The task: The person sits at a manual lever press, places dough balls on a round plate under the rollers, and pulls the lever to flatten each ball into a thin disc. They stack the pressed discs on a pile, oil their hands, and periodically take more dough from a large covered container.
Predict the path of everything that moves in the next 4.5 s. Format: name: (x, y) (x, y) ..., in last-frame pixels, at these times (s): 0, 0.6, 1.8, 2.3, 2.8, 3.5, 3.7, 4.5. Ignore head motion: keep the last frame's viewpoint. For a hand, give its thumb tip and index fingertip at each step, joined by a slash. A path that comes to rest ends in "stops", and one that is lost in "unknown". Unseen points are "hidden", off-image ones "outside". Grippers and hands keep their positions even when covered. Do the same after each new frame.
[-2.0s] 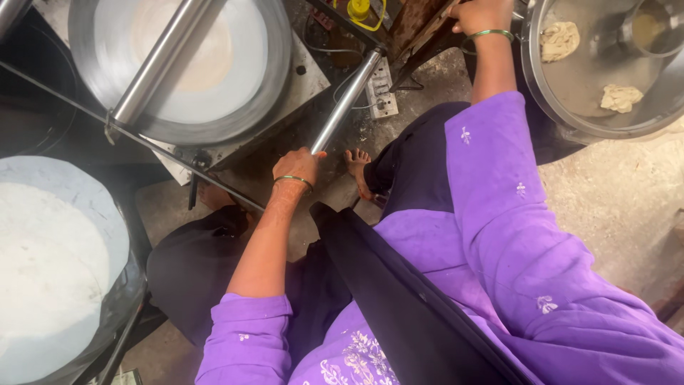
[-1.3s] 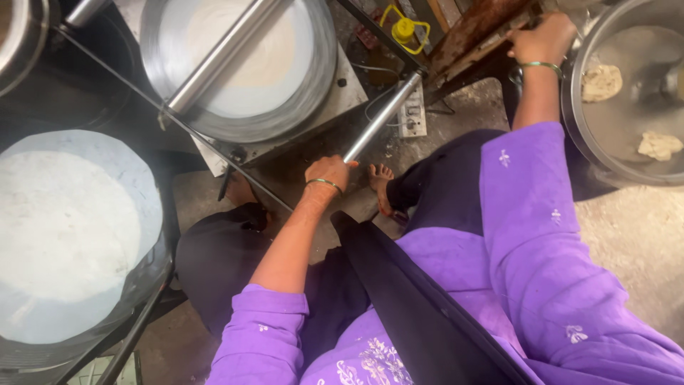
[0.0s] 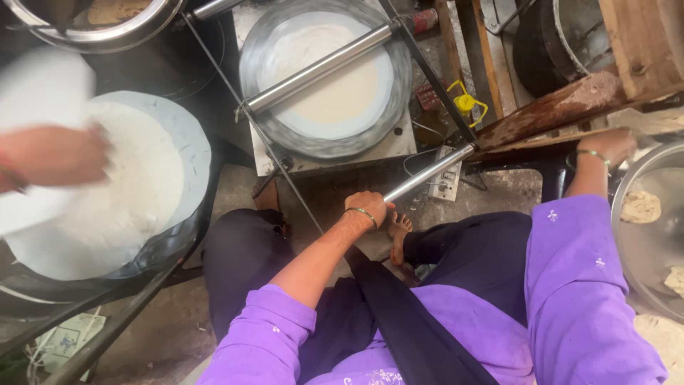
round translucent plastic sheet: (324, 77) (324, 77) (324, 77) (324, 77) (324, 77) (311, 65) (320, 71) (386, 81)
flat dough disc on plastic sheet: (324, 75) (324, 75) (324, 75) (324, 75) (324, 75) (315, 67) (323, 74) (368, 97)
left hand: (385, 208)/(379, 210) (396, 208)/(378, 206) (284, 153)/(281, 147) (278, 154)/(273, 150) (273, 127)/(263, 120) (300, 110)/(290, 101) (310, 113)/(302, 105) (369, 112)/(367, 124)
right hand: (603, 126)/(619, 131) (483, 143)/(493, 126) (415, 189)/(409, 181) (414, 192)/(406, 183) (377, 121)/(382, 120) (372, 39)/(377, 46) (382, 57)/(386, 64) (414, 102)/(401, 105)

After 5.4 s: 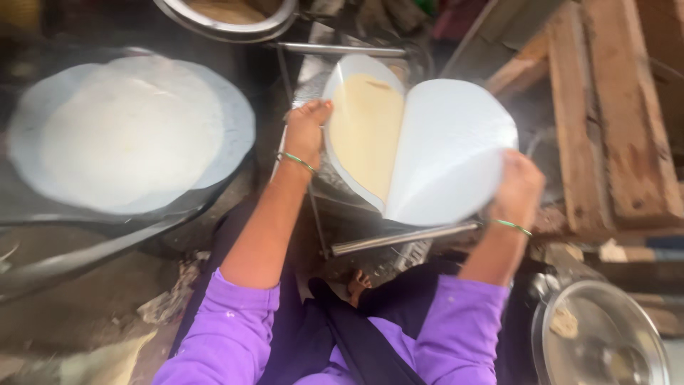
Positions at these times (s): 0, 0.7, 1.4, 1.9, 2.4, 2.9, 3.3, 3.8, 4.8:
round translucent plastic sheet: (449, 150) (468, 167) (396, 183) (373, 135) (354, 133) stops
flat dough disc on plastic sheet: (366, 130) (169, 110) (161, 112) stops
left hand: (331, 103)/(336, 103) (155, 142)/(164, 164) (344, 148)/(325, 150) (323, 126)/(309, 124) (321, 127)/(311, 124) (307, 142)/(305, 135) (325, 156)/(321, 149) (334, 151)/(326, 146) (292, 99)/(285, 98)
right hand: (508, 157)/(502, 154) (511, 155)/(502, 153) (453, 198)/(449, 190) (392, 166)/(391, 155) (381, 167)/(379, 164) (574, 293)/(574, 292) (610, 340)/(603, 355) (468, 183)/(456, 180) (321, 128)/(333, 101)

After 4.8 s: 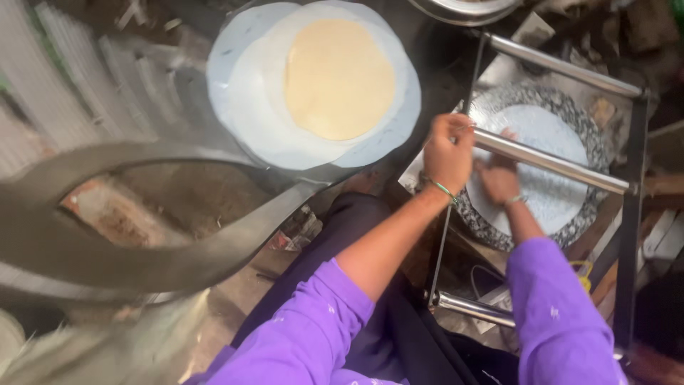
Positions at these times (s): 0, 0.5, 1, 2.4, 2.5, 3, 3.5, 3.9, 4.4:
left hand: (470, 129)/(462, 123) (441, 154)/(430, 150) (434, 180)/(435, 166) (447, 265)/(458, 258) (447, 268)/(459, 263) (461, 285)/(474, 279) outside outside outside
right hand: (475, 158)/(506, 133) (592, 251)/(569, 237) outside outside outside outside outside outside outside

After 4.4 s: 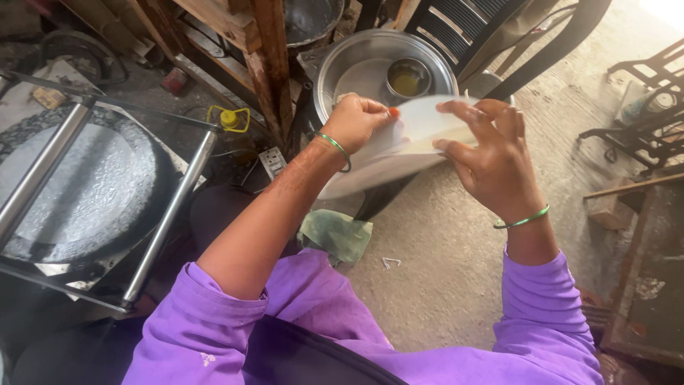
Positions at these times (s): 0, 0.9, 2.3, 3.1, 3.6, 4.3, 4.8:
round translucent plastic sheet: (401, 139) (269, 87) (352, 121) (185, 99) (112, 190) (91, 211) (64, 217)
round translucent plastic sheet: (411, 163) (542, 70) (499, 30) (499, 30) hidden hidden hidden
dough ball: (348, 106) (348, 106) hidden (357, 100) (369, 69) (109, 174) (83, 198)
left hand: (397, 112)/(396, 120) (231, 63)/(232, 52) (291, 147)/(287, 138) (133, 168)/(137, 165) (77, 248)/(78, 237) (53, 206)/(19, 223) (28, 219)/(14, 198)
right hand: (443, 153)/(437, 147) (613, 29)/(604, 29) (353, 150)/(348, 115) (353, 107)/(355, 89) (349, 65)/(349, 56) (57, 180)/(49, 184) (48, 201)/(42, 196)

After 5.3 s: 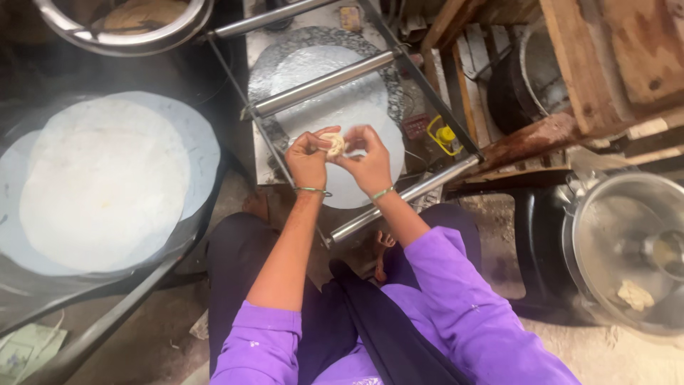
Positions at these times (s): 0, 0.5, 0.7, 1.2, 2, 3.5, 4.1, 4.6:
dough ball: (332, 143) (315, 145) (345, 139) (339, 147) (318, 144) (352, 156) (397, 139) (413, 136)
left hand: (327, 147)/(326, 143) (323, 146)/(313, 143) (339, 151)/(322, 120) (337, 150)/(339, 132) (323, 138)/(326, 142) (321, 134)/(318, 128) (322, 155)/(313, 161) (328, 140)/(319, 140)
right hand: (331, 157)/(340, 139) (333, 167)/(324, 146) (351, 144)/(349, 120) (348, 151)/(348, 140) (334, 165)/(333, 150) (363, 145)/(350, 145) (398, 140)/(388, 127) (417, 131)/(405, 126)

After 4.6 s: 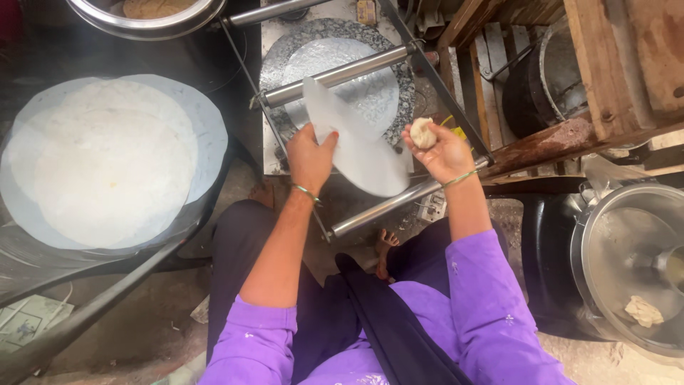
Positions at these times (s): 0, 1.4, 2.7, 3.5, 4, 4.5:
round translucent plastic sheet: (353, 141) (199, 62) (212, 79) (221, 81) (220, 77) (256, 79)
dough ball: (422, 133) hidden (329, 88) (323, 86) (319, 86) (337, 79)
left hand: (334, 132)/(326, 132) (215, 90)/(211, 83) (212, 93)/(211, 92) (217, 95)/(215, 92) (217, 93)/(216, 91) (257, 88)/(251, 82)
right hand: (426, 127)/(415, 121) (310, 115)/(325, 81) (302, 97)/(303, 87) (309, 97)/(319, 80) (300, 103)/(321, 64) (343, 107)/(341, 61)

